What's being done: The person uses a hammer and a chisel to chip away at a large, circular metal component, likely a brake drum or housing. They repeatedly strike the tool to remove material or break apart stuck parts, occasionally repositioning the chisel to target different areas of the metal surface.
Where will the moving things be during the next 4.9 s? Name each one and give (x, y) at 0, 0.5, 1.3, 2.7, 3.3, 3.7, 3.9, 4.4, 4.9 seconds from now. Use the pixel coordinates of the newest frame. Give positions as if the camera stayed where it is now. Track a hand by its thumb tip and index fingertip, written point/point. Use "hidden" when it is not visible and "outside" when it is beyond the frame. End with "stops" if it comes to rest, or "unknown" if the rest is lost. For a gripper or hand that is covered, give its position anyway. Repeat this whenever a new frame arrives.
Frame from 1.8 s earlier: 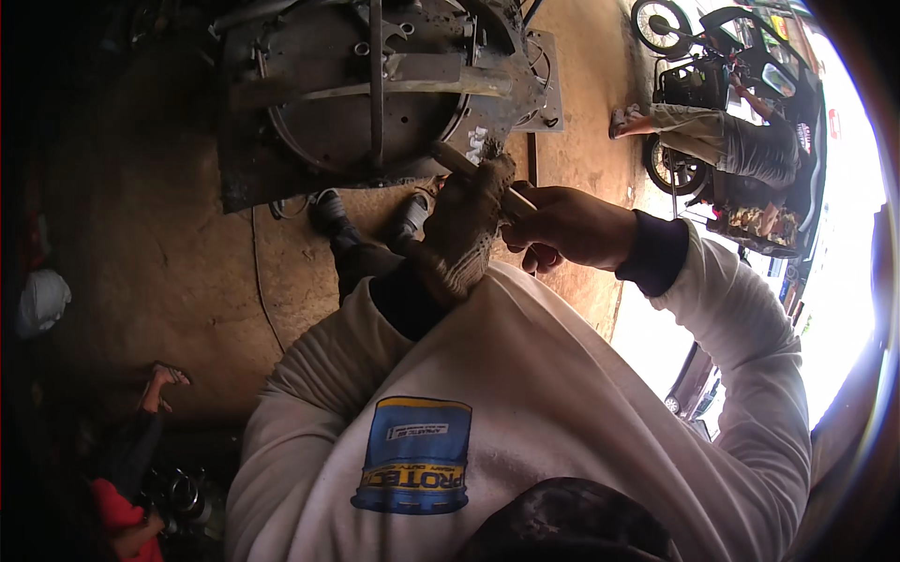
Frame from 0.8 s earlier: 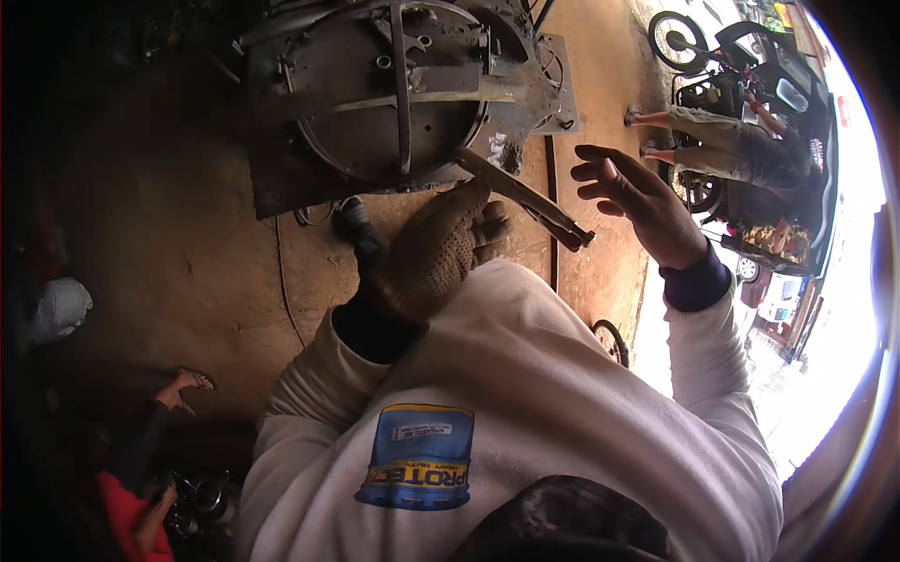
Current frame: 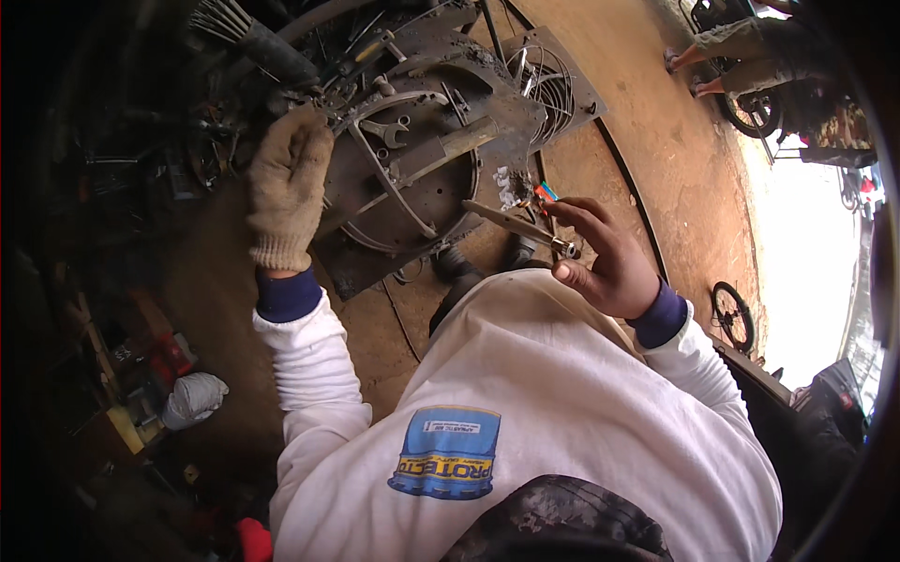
left hand: (323, 133)/(319, 112) (308, 102)/(308, 93) (532, 260)/(535, 249) (551, 235)/(574, 217) (277, 178)/(275, 159) (329, 94)/(330, 85) (367, 86)/(356, 77) (360, 88)/(355, 76) (327, 53)/(316, 54)
right hand: (556, 261)/(553, 206) (539, 250)/(535, 215) (549, 238)/(574, 242) (550, 235)/(582, 229) (619, 213)/(624, 175) (603, 258)/(607, 235) (596, 278)/(604, 261) (583, 297)/(592, 282) (583, 304)/(591, 290)

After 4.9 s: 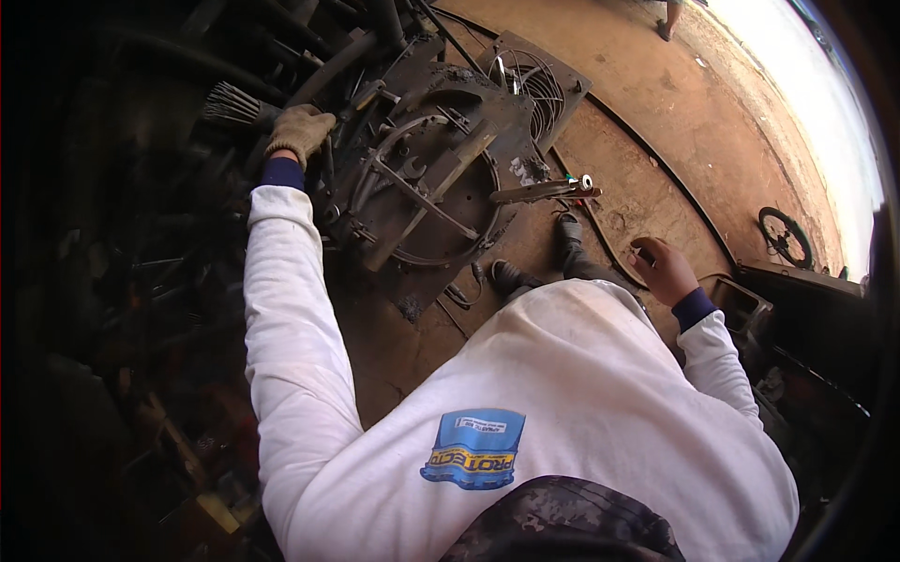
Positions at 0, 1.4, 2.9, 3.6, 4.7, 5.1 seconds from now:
shiny silver locking pliers: hidden (318, 272) (469, 309) (396, 315) (358, 262) (306, 267)
metal-handled ball-peen hammer: hidden hidden hidden hidden (378, 174) (345, 165)
left hand: (330, 117)/(320, 121) (216, 309)/(227, 274) (482, 330)/(496, 331) (399, 305)/(418, 289) (351, 225)/(346, 216) (295, 218)/(312, 230)
right hand: (631, 260)/(635, 245) (571, 328)/(560, 283) (457, 361)/(470, 333) (396, 380)/(418, 311) (434, 326)/(447, 301) (405, 309)/(416, 289)

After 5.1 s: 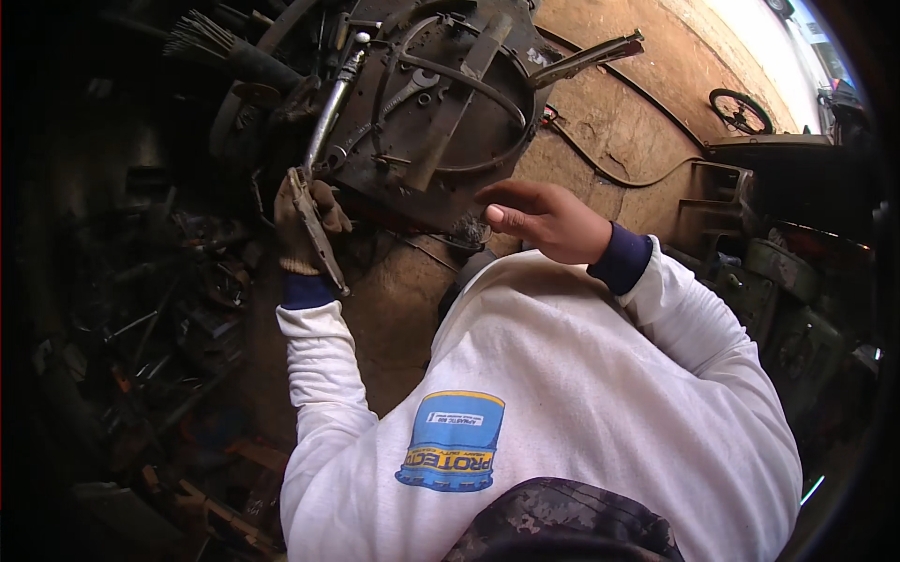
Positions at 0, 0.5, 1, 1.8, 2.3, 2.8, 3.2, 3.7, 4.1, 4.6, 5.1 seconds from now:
shiny silver locking pliers: (318, 233) (382, 322) (399, 253) (410, 249) (412, 248) (413, 247) (418, 246) stops
metal-handled ball-peen hammer: (333, 107) (387, 146) (546, 198) (513, 213) (513, 211) (518, 213) (515, 224) (518, 227) (512, 220) (523, 252) (512, 213)
left hand: (290, 176)/(315, 186) (369, 260)/(384, 234) (392, 202)/(399, 195) (402, 203)/(393, 201) (402, 201)/(395, 203) (399, 210)/(390, 209) (401, 212)/(392, 195) (403, 209)/(390, 203) stops
right hand: (488, 213)/(478, 200) (409, 136)/(396, 115) (550, 216)/(560, 201) (526, 230)/(536, 212) (526, 229)/(541, 219) (530, 228)/(544, 212) (527, 239)/(537, 217) (524, 241)/(539, 227) (521, 237)/(536, 226) (521, 242)/(535, 228) (520, 233)/(534, 225)

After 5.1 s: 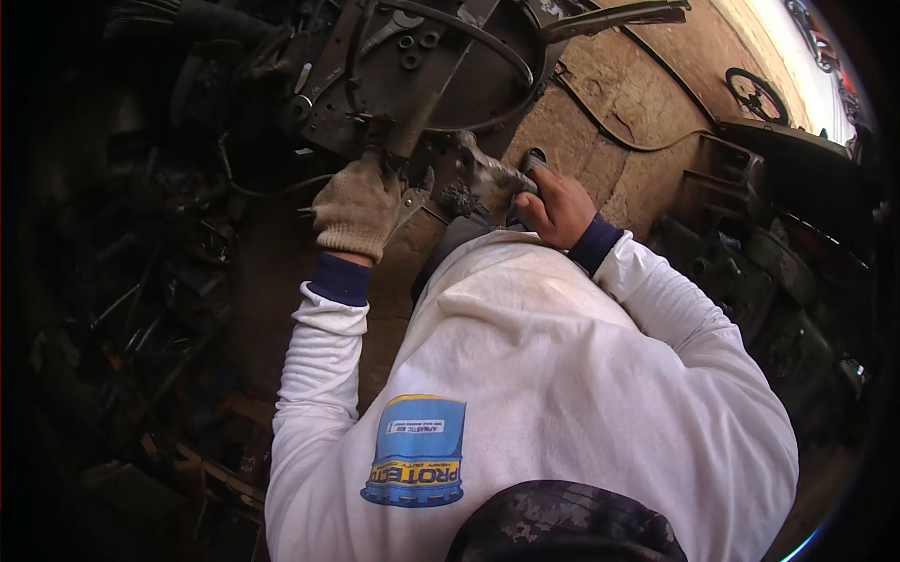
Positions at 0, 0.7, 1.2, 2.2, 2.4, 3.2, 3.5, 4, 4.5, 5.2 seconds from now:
metal-handled ball-peen hammer: (509, 177) (512, 165) (504, 169) (507, 167) (507, 164) (507, 165) (504, 157) (529, 170) (512, 164) (488, 150)
left hand: (389, 167)/(372, 161) (395, 169)/(374, 166) (392, 170)/(372, 169) (396, 166)/(379, 159) (396, 170)/(380, 163) (399, 176)/(379, 163) (397, 169)/(378, 163) (392, 166)/(378, 158) (394, 163)/(377, 156) (385, 168)/(375, 142)
right hand: (517, 202)/(533, 192) (520, 192)/(536, 195) (514, 192)/(533, 199) (524, 182)/(530, 192) (519, 176)/(532, 191) (515, 180)/(527, 192) (517, 173)/(526, 190) (535, 185)/(543, 199) (523, 178)/(532, 190) (489, 178)/(497, 167)

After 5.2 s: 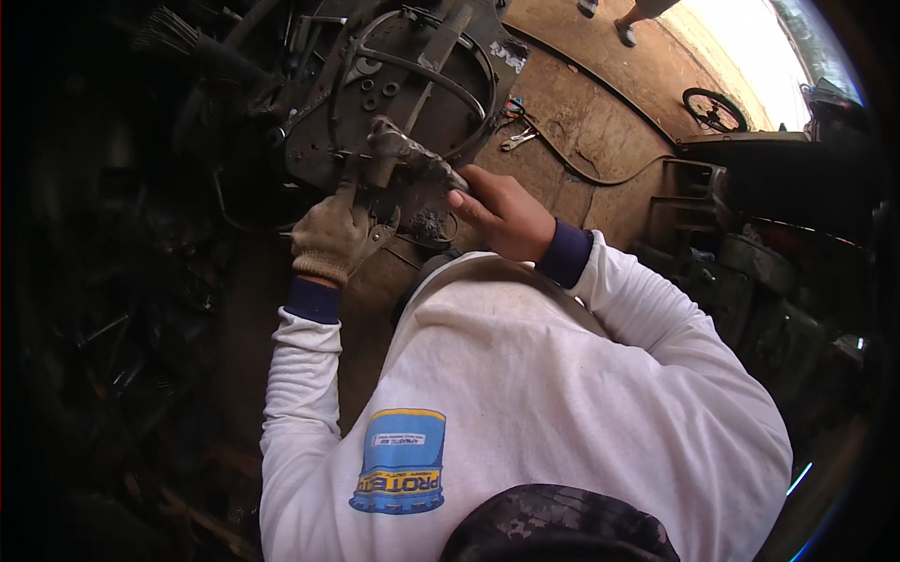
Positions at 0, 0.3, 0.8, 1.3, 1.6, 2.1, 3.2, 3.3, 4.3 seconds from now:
worn steel locking pliers: (517, 139) (517, 139) (517, 139) (517, 139) (517, 139) (517, 139) (513, 150) (512, 149) (580, 102)
shiny silver locking pliers: (377, 237) (353, 277) (360, 312) (334, 276) (293, 153) hidden hidden hidden hidden
metal-handled ball-peen hammer: (433, 166) (298, 150) (277, 134) (259, 121) hidden hidden hidden hidden hidden
left hand: (359, 205)/(350, 182) (331, 246)/(328, 218) (331, 277)/(326, 255) (312, 241)/(321, 223) (299, 119)/(260, 103) (300, 96)/(295, 79) (316, 156)/(280, 149) (316, 157)/(280, 150) (542, 151)/(514, 144)
right hand: (444, 200)/(454, 195) (338, 167)/(334, 145) (296, 95)/(300, 92) (408, 26)/(391, 4) (563, 197)/(565, 187) (587, 212)/(587, 213) (523, 145)/(519, 144) (522, 144)/(519, 143) (597, 122)/(600, 117)

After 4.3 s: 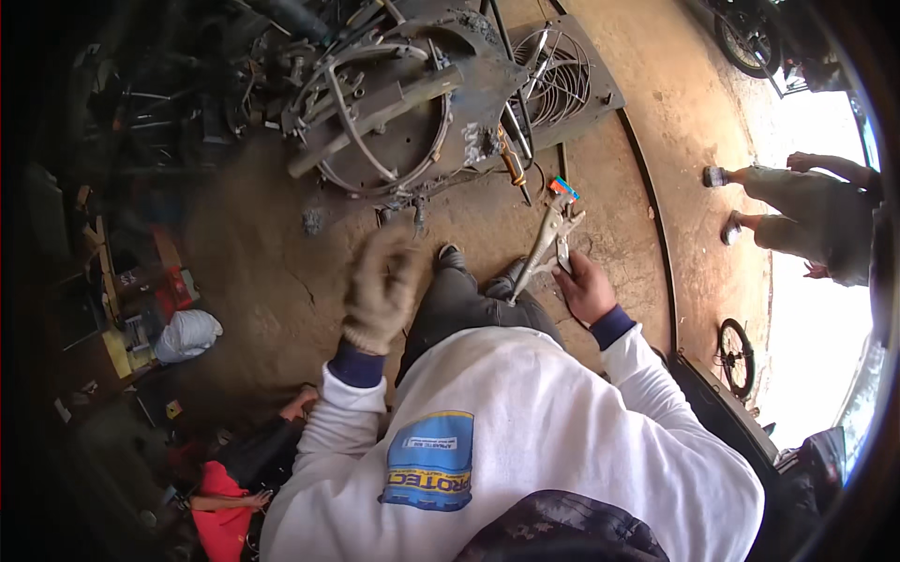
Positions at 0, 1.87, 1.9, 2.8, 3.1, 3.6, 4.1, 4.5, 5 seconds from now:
worn steel locking pliers: (550, 239) (502, 161) (501, 158) (480, 170) (465, 167) (462, 155) (458, 148) (439, 150) (438, 152)
left hand: (397, 246)/(390, 223) (496, 171)/(509, 169) (494, 176)/(504, 169) (427, 165)/(379, 160) (430, 161)/(378, 159) (422, 173)/(372, 170) (449, 133)/(493, 136) (432, 130)/(461, 155) (424, 128)/(453, 122)
right hand: (551, 269)/(564, 268) (530, 195)/(507, 183) (529, 193)/(507, 186) (528, 204)/(499, 187) (503, 199)/(507, 215) (472, 157)/(491, 189) (463, 162)/(486, 182) (466, 175)/(485, 192) (473, 175)/(494, 192)

